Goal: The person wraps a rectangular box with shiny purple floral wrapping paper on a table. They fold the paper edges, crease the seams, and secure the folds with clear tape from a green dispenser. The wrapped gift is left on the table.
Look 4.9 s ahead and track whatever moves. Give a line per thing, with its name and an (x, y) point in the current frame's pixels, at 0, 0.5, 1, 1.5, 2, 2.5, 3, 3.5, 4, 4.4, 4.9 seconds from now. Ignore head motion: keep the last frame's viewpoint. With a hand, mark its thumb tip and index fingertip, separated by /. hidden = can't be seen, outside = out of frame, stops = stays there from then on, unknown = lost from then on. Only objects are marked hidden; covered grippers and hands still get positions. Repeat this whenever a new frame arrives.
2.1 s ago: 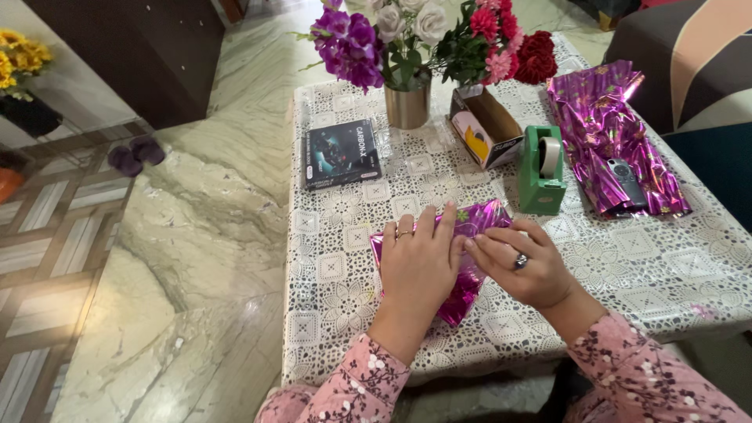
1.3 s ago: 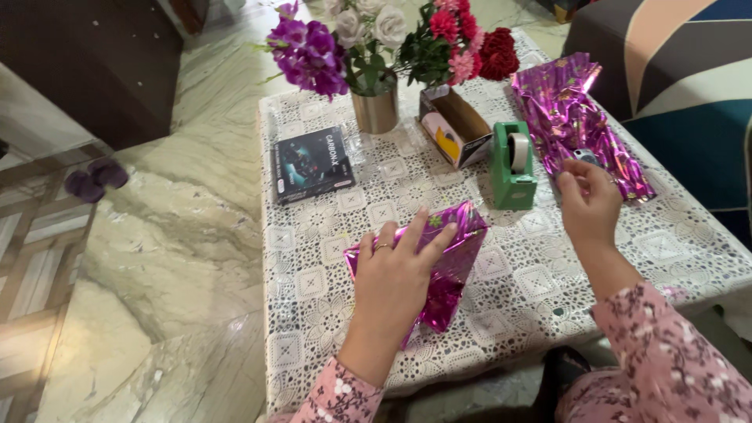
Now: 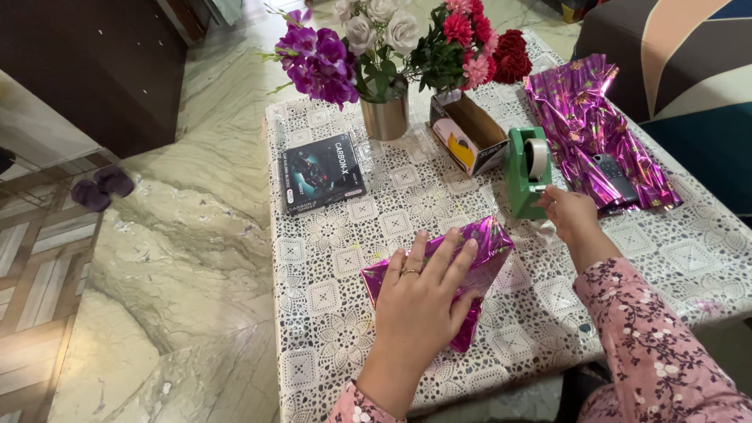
strip of clear tape: (539, 188) (540, 191) (542, 190) (542, 196) (525, 211) (500, 226) (492, 229) (489, 231) (494, 243) (499, 247) hidden
left hand: (474, 293)/(471, 241) (469, 289)/(469, 240) (466, 286)/(468, 237) (467, 287)/(469, 237) (469, 288)/(472, 238) (466, 295)/(473, 243) (468, 296)/(472, 243) (467, 296)/(473, 245) (455, 287)/(475, 249) stops
right hand: (550, 188)/(546, 193) (542, 195)/(538, 200) (549, 193)/(544, 199) (542, 197)/(539, 208) (531, 213)/(533, 219) (516, 232)/(500, 223) (501, 225)/(511, 209) (491, 229)/(510, 214) (497, 249)/(525, 243) (504, 257)/(529, 235) (525, 238)/(519, 226)

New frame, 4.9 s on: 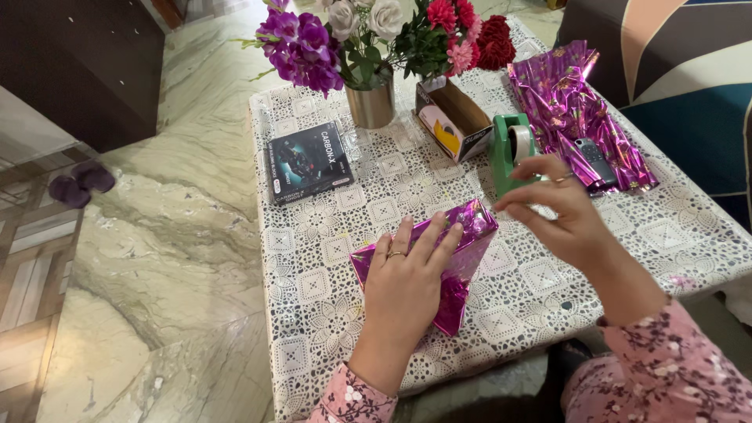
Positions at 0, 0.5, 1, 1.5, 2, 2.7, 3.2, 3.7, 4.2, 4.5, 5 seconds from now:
strip of clear tape: hidden hidden hidden hidden hidden (524, 177) (525, 180) (523, 185) (522, 185) (516, 191) (510, 200)
left hand: (434, 263)/(454, 224) (433, 260)/(454, 223) (435, 263)/(455, 224) (452, 269)/(456, 225) (453, 264)/(457, 221) (454, 274)/(459, 226) (453, 273)/(460, 225) (454, 274)/(459, 226) (455, 273)/(459, 224) (455, 272)/(460, 221) (451, 279)/(452, 229)
right hand: (505, 217)/(500, 206) (473, 245)/(460, 223) (467, 252)/(460, 218) (551, 163)/(548, 158) (525, 160)/(529, 164) (532, 179)/(530, 186) (526, 184)/(525, 193) (522, 189)/(525, 202) (521, 187)/(520, 199) (514, 196)/(518, 207) (520, 204)/(514, 205)

